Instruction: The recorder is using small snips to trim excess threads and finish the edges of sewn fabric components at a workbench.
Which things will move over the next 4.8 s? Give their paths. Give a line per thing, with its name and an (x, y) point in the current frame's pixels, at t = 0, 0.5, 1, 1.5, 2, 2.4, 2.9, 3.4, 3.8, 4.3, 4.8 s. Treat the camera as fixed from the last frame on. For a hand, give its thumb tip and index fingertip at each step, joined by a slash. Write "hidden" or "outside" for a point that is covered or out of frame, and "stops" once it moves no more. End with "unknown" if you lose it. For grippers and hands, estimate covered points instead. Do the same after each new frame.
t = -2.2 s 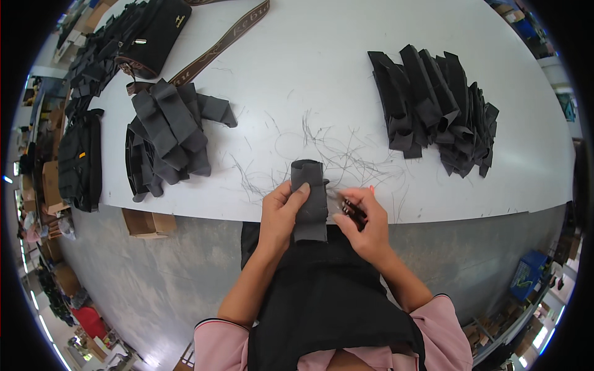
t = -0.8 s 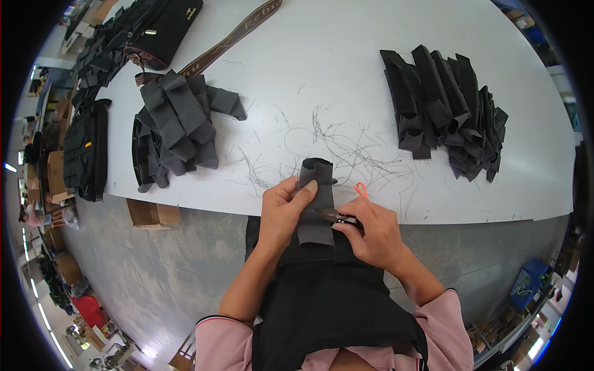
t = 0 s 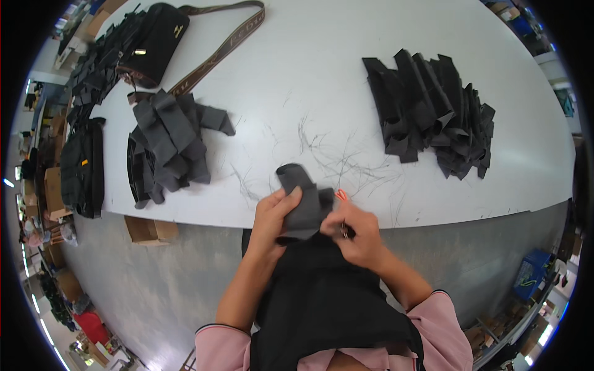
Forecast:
small black thread snips with orange cord: (343, 227) (394, 125) (399, 87) (375, 148) (366, 172) (346, 179) (343, 173) (333, 198) (317, 207) (323, 210) (317, 227)
dark gray sewn fabric strip: (302, 202) (208, 167) (173, 149) (165, 150) stops
dark gray sewn fabric strip: (415, 90) (415, 90) (400, 86) (355, 157) (349, 182) (320, 176) (312, 182) (296, 206) (297, 209) (296, 219) (291, 241)
left hand: (293, 191)/(300, 196) (169, 179)/(204, 175) (160, 156)/(160, 149) unknown
right hand: (328, 232)/(327, 230) (390, 126)/(393, 117) (393, 101)/(408, 85) (361, 144)/(361, 151) (348, 178)/(344, 177) (325, 191)/(324, 170) (336, 178)/(332, 154) (327, 205)/(332, 181) (321, 214)/(317, 197) (326, 213)/(323, 198) (330, 226)/(318, 218)

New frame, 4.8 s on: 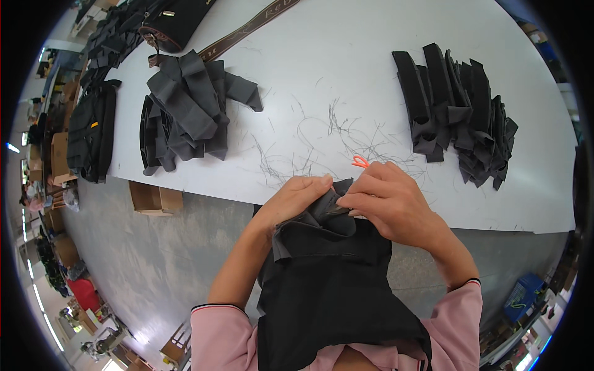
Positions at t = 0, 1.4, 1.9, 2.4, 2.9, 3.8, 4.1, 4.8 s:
small black thread snips with orange cord: (345, 211) (372, 199) (360, 199) (366, 195) (342, 210) (342, 221) (343, 200) (345, 206)
dark gray sewn fabric strip: (314, 223) (322, 166) (335, 167) (325, 168) (306, 157) (307, 162) (305, 157) (310, 161)
left hand: (331, 174)/(332, 201) (328, 198)/(322, 176) (331, 204)/(327, 179) (330, 199)/(324, 169) (285, 156)/(327, 155) (285, 156)/(327, 153) (292, 164)/(329, 156) (296, 168)/(325, 161)
right hand: (358, 211)/(349, 201) (369, 207)/(370, 188) (367, 205)/(367, 193) (365, 203)/(366, 192) (331, 215)/(339, 203) (340, 222)/(345, 210) (338, 206)/(346, 191) (341, 207)/(349, 195)

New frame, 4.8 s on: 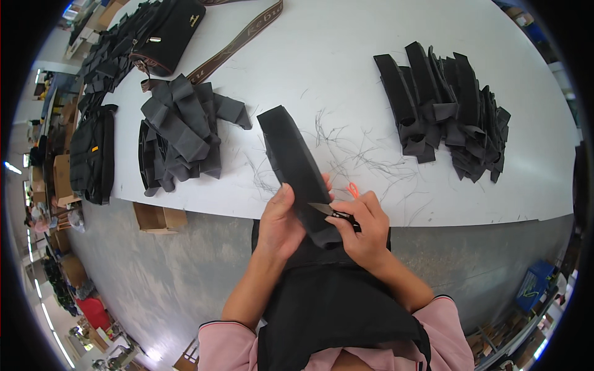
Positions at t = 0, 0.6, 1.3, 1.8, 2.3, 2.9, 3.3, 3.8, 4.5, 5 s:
small black thread snips with orange cord: (336, 214) (346, 204) (327, 217) (316, 226) (314, 230) (335, 229) (351, 195) (358, 204) (346, 199) (368, 190)
dark gray sewn fabric strip: (298, 173) (298, 173) (300, 189) (312, 193) (315, 195) (309, 202) (314, 204) (312, 208) (321, 212) (320, 227)
left hand: (284, 182)/(314, 173) (282, 182)/(306, 174) (300, 189)/(324, 182) (302, 194)/(333, 192) (311, 201)/(336, 198) (301, 192)/(314, 181) (312, 197)/(320, 191) (311, 201)/(319, 200) (326, 213)/(328, 200) (323, 204)/(336, 185)
right hand: (333, 216)/(339, 203) (341, 208)/(346, 195) (325, 220)/(328, 208) (317, 231)/(317, 217) (317, 234)/(317, 222) (317, 229)/(325, 203) (351, 202)/(353, 186) (354, 206)/(356, 194) (343, 200)/(346, 186) (350, 191)/(347, 171)

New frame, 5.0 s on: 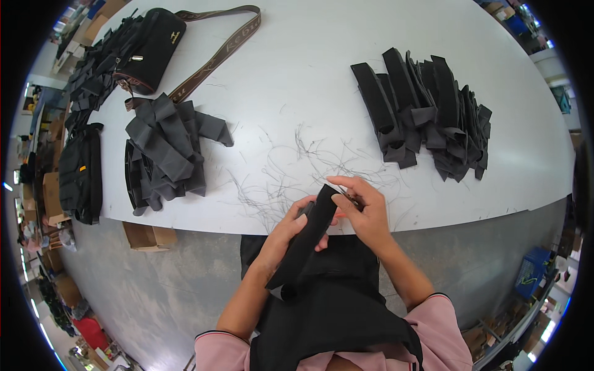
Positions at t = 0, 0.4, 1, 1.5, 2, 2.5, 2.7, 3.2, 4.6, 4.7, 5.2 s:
small black thread snips with orange cord: (350, 198) (352, 177) (348, 196) (350, 201) (344, 176) (334, 218) (331, 214) (334, 220) (335, 229) (338, 227) (332, 228)
dark gray sewn fabric strip: (305, 238) (308, 218) (302, 210) (302, 243) (313, 225) (300, 226) (302, 229) (300, 234) (301, 239) (300, 239) (306, 232)
left hand: (306, 216)/(318, 196) (315, 226)/(319, 201) (311, 221)/(314, 197) (305, 215)/(323, 203) (308, 238)/(309, 203) (311, 217)/(308, 207) (315, 223)/(310, 210) (315, 236)/(308, 211) (316, 252)/(312, 214) (315, 251)/(310, 213) (320, 242)/(308, 200)
right hand: (332, 201)/(328, 182) (333, 190)/(331, 194) (344, 203)/(348, 189) (342, 202)/(343, 191) (326, 184)/(322, 173) (336, 223)/(337, 208) (333, 220)/(332, 206) (339, 225)/(333, 212) (345, 231)/(336, 223) (348, 231)/(340, 223) (332, 230)/(329, 217)

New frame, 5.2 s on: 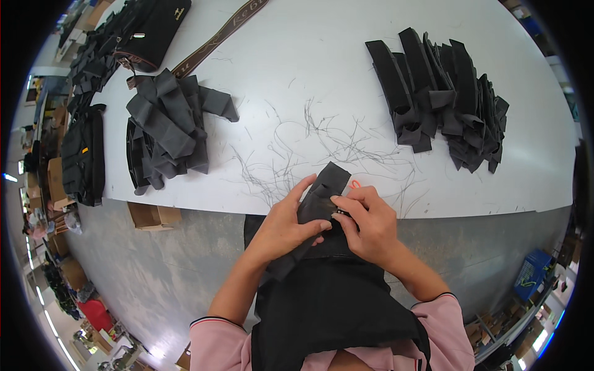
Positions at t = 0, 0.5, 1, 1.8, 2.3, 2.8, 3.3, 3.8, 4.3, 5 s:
small black thread snips with orange cord: (340, 211) (336, 209) (359, 210) (340, 204) (342, 212) (337, 214) (334, 215) (328, 221) (363, 219) (358, 198)
dark gray sewn fabric strip: (312, 215) (313, 218) (312, 216) (315, 199) (310, 188) (307, 190) (316, 199) (316, 214) (320, 206) (321, 203)
left hand: (327, 227)/(316, 181) (329, 224)/(318, 180) (322, 220)/(322, 188) (314, 206)/(316, 193) (314, 202)/(310, 179) (311, 202)/(307, 181) (312, 212)/(311, 191) (314, 228)/(317, 203) (324, 222)/(318, 200) (324, 215)/(320, 191)
right hand: (340, 213)/(337, 200) (336, 216)/(337, 200) (345, 217)/(350, 199) (328, 208)/(323, 198) (341, 219)/(348, 205) (336, 220)/(342, 208) (335, 224)/(337, 210) (333, 230)/(332, 214) (356, 227)/(358, 213) (355, 202)/(362, 193)

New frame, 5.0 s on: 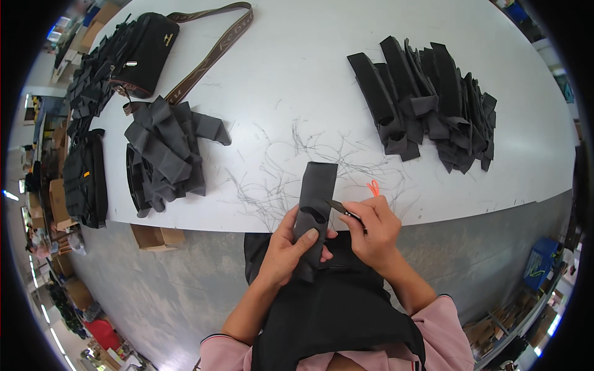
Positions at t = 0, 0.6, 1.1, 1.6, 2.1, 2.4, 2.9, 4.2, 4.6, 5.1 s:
small black thread snips with orange cord: (348, 211) (335, 214) (343, 196) (327, 218) (325, 215) (334, 247) (318, 240) (306, 243) (305, 244) (338, 227)
dark gray sewn fabric strip: (314, 218) (319, 220) (308, 210) (292, 204) (293, 203) (272, 184) (280, 182) (270, 179) (271, 179) (278, 182)
left hand: (316, 230)/(312, 207) (323, 236)/(308, 207) (310, 221)/(299, 198) (286, 199)/(299, 192) (284, 196)/(300, 192) (269, 176)/(275, 175) (277, 172)/(285, 170) (264, 169)/(272, 170) (266, 169)/(273, 170) (270, 170)/(281, 172)
right hand: (345, 216)/(351, 206) (337, 216)/(332, 203) (334, 204)/(335, 190) (320, 224)/(322, 211) (323, 220)/(322, 212) (331, 251)/(331, 239) (324, 245)/(319, 235) (313, 247)/(309, 237) (310, 250)/(309, 238) (323, 237)/(325, 218)

